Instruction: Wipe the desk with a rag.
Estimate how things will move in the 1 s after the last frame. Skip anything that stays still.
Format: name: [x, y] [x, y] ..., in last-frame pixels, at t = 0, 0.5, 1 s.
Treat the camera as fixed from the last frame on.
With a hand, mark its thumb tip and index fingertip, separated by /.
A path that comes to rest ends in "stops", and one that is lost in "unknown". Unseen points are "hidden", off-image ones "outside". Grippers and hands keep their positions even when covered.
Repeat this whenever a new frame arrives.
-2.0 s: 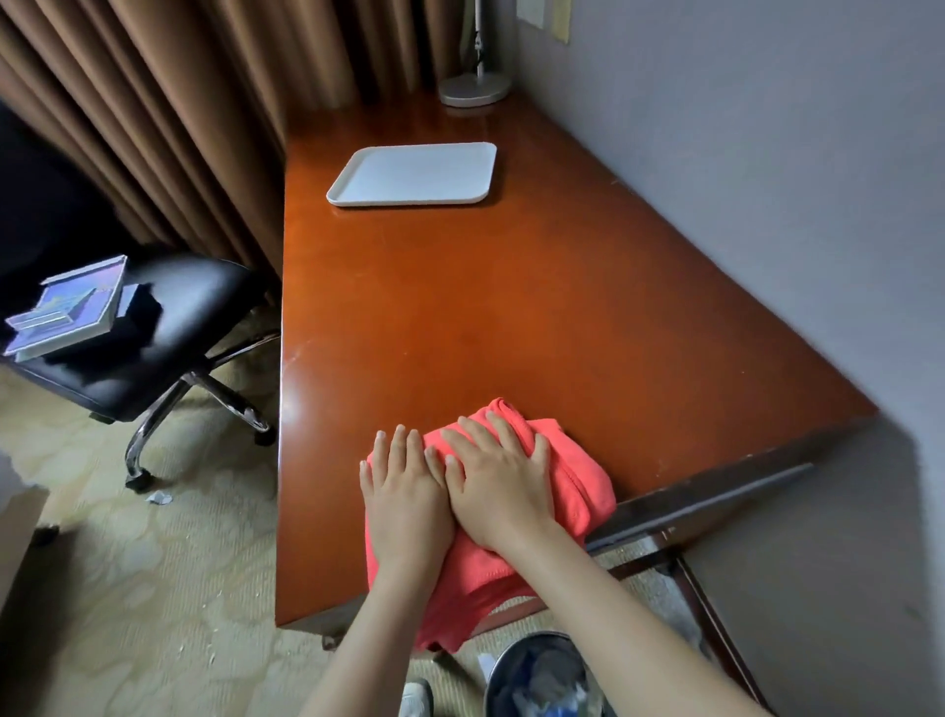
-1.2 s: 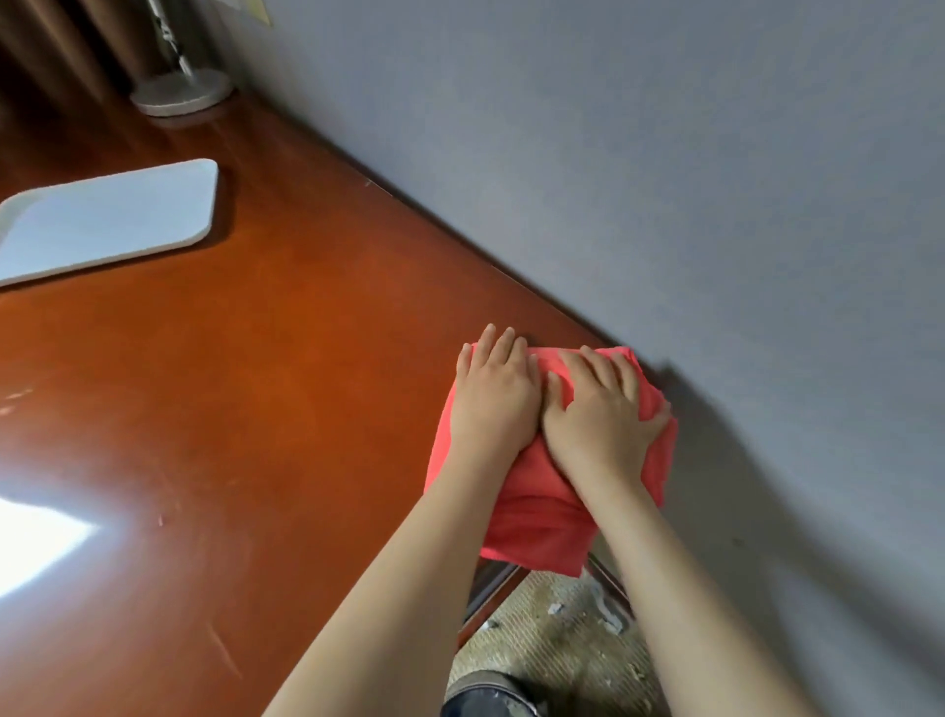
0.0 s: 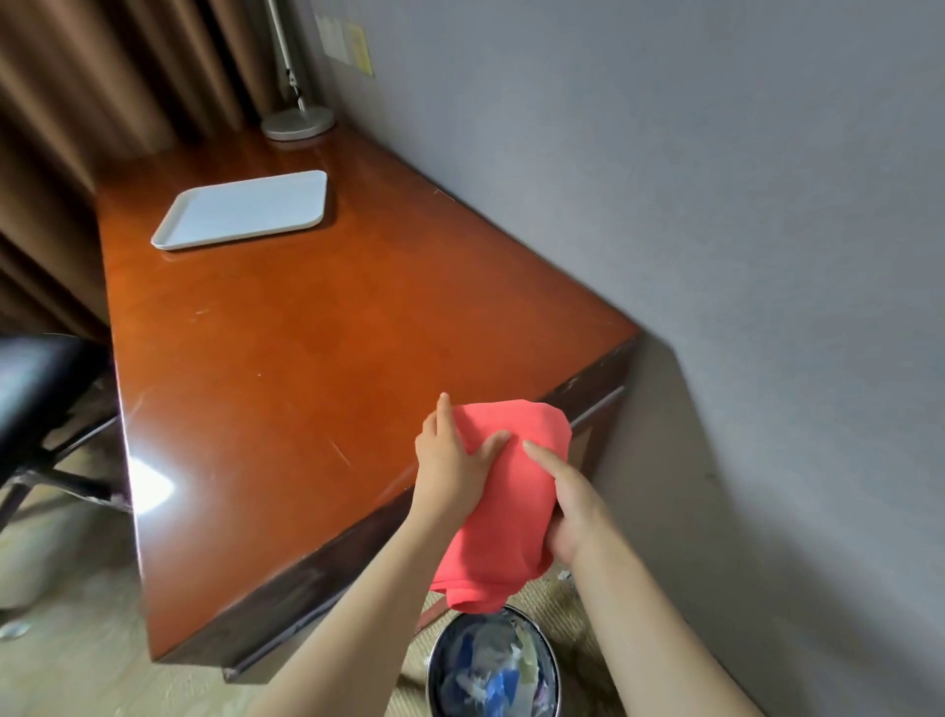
red cloth rag: [502, 500] [558, 458] [545, 349]
left hand: [506, 426]/[444, 387] [540, 405]/[539, 392] [498, 298]/[485, 259]
right hand: [513, 448]/[502, 456] [602, 402]/[579, 404] [527, 311]/[570, 269]

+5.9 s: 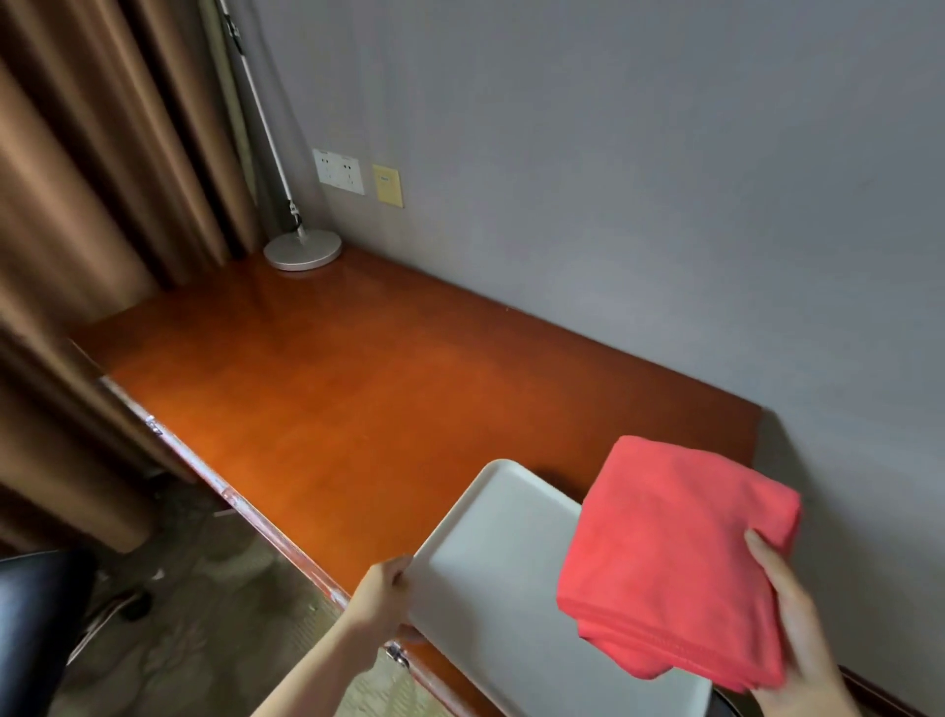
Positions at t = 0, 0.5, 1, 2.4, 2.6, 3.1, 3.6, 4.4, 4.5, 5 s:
red cloth rag: hidden hidden [560, 480] [450, 346] [447, 336] [452, 318] [424, 355] [353, 460] [360, 442] [387, 345]

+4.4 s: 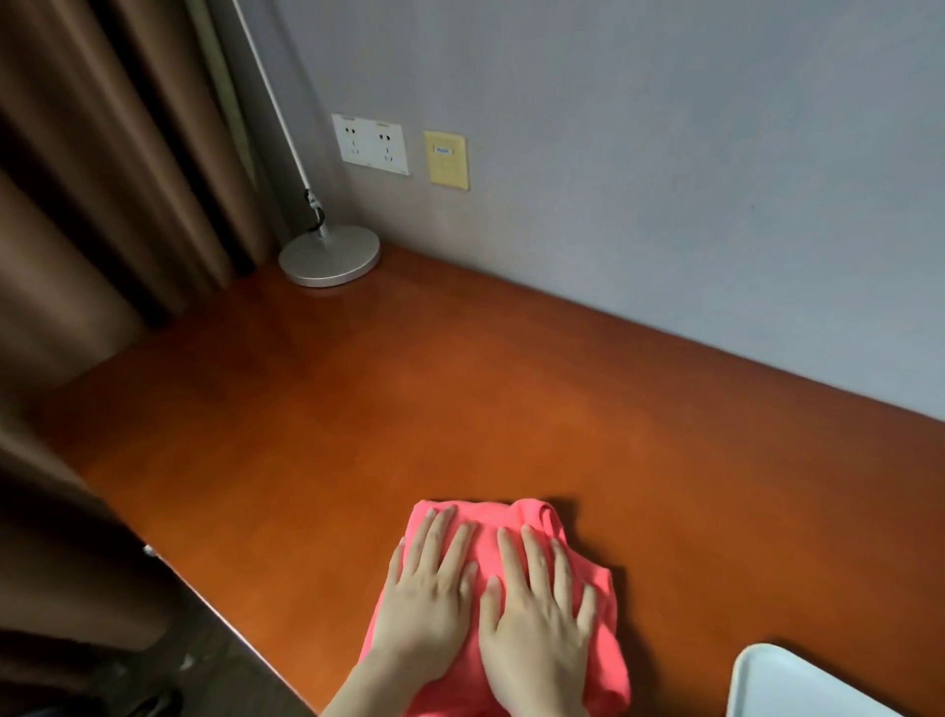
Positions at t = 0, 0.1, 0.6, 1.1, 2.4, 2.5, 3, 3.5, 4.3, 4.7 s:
red cloth rag: [495, 628] [493, 581] [460, 371] [359, 343] outside outside outside outside outside outside
left hand: [471, 557]/[468, 502] [476, 518]/[477, 470] [469, 336]/[478, 314] [347, 318]/[351, 302] [459, 660]/[452, 596] [468, 688]/[466, 623] outside outside [479, 706]/[449, 639] outside
right hand: [492, 589]/[490, 562] [491, 547]/[494, 527] [477, 344]/[496, 325] [360, 323]/[374, 302] outside/[486, 651] outside/[493, 659] outside outside outside/[597, 713] outside

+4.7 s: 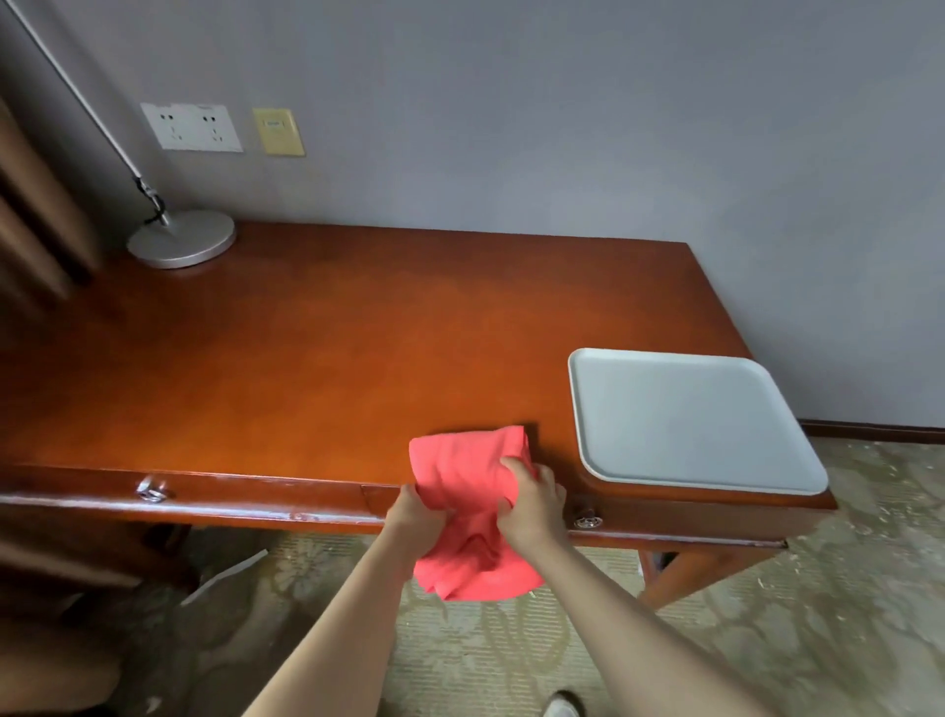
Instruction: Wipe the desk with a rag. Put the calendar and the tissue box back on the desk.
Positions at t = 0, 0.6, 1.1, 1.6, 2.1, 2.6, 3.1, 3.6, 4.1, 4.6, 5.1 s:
red cloth rag: [472, 510] [663, 428] [763, 424] [775, 408] hidden hidden hidden hidden hidden hidden hidden
left hand: [451, 512]/[424, 505] [637, 407]/[603, 393] [705, 400]/[671, 364] [568, 342]/[547, 304] [138, 567]/[73, 520] outside unknown
right hand: [503, 499]/[499, 458] [693, 406]/[676, 375] [755, 396]/[752, 366] [609, 345]/[598, 319] [262, 481]/[244, 448] outside outside outside outside outside outside

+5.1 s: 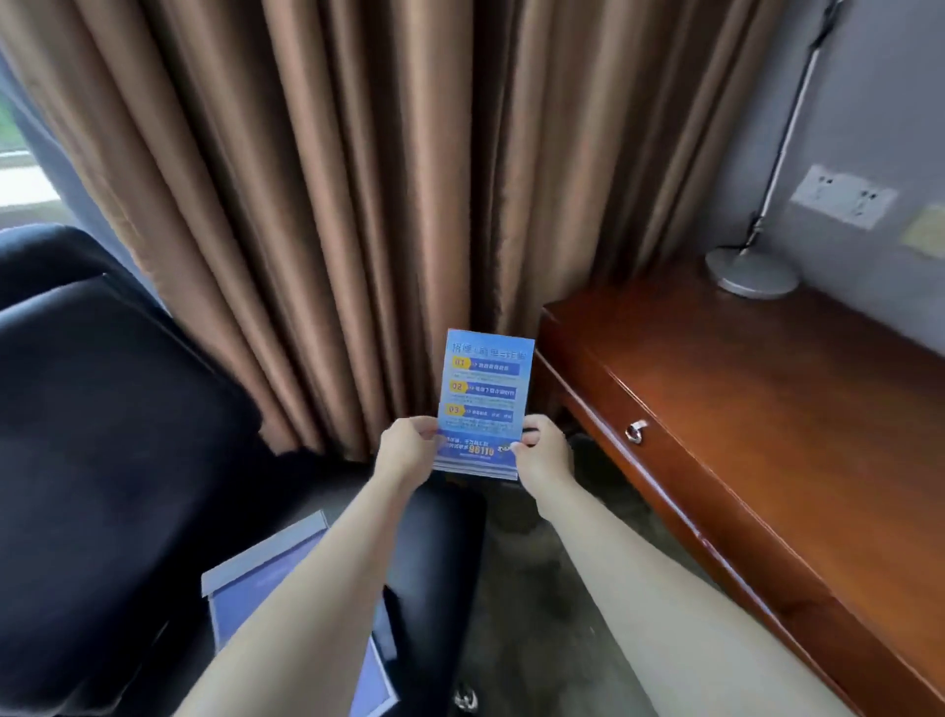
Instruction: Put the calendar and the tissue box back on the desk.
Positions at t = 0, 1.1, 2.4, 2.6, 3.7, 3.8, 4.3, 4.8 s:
small blue acrylic sign stand: [483, 404] outside outside stops
purple cityscape desk calendar: [288, 621] [288, 621] [288, 621] [288, 621] [288, 621] [288, 621] [302, 642] [305, 643]
left hand: [436, 436]/[452, 426] [874, 400]/[882, 412] [920, 376]/[907, 349] [885, 383]/[874, 352] [224, 645]/[191, 619] [207, 686]/[175, 664] outside outside
right hand: [517, 441]/[512, 427] outside outside outside [410, 522]/[407, 491] [387, 548]/[385, 517] [362, 635]/[364, 605] [369, 638]/[368, 633]

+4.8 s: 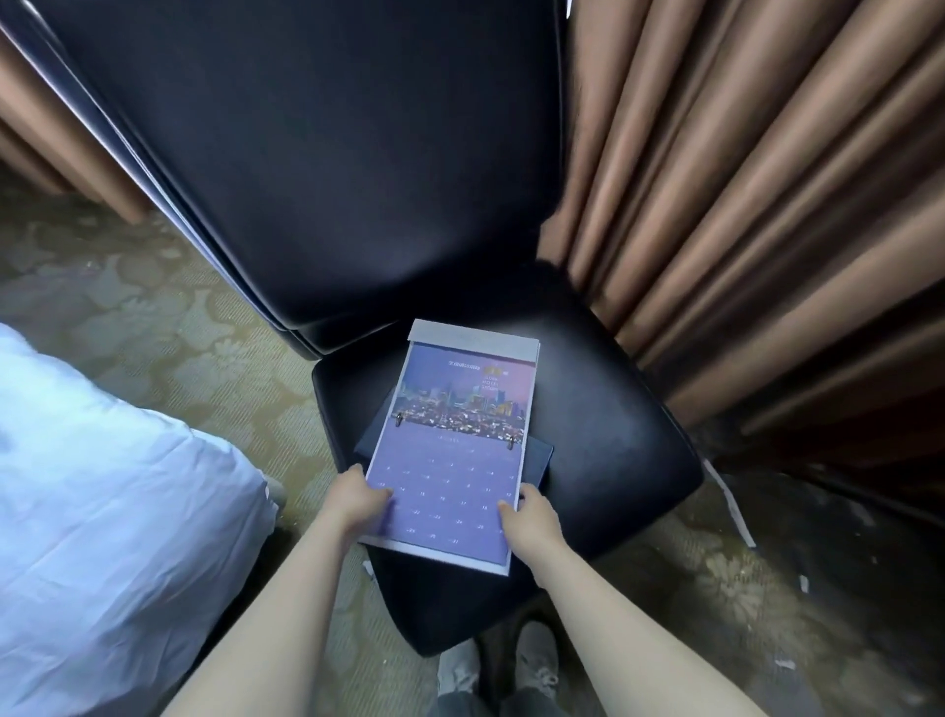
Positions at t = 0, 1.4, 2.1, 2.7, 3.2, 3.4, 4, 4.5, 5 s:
left hand: [384, 491]/[378, 486] outside unknown

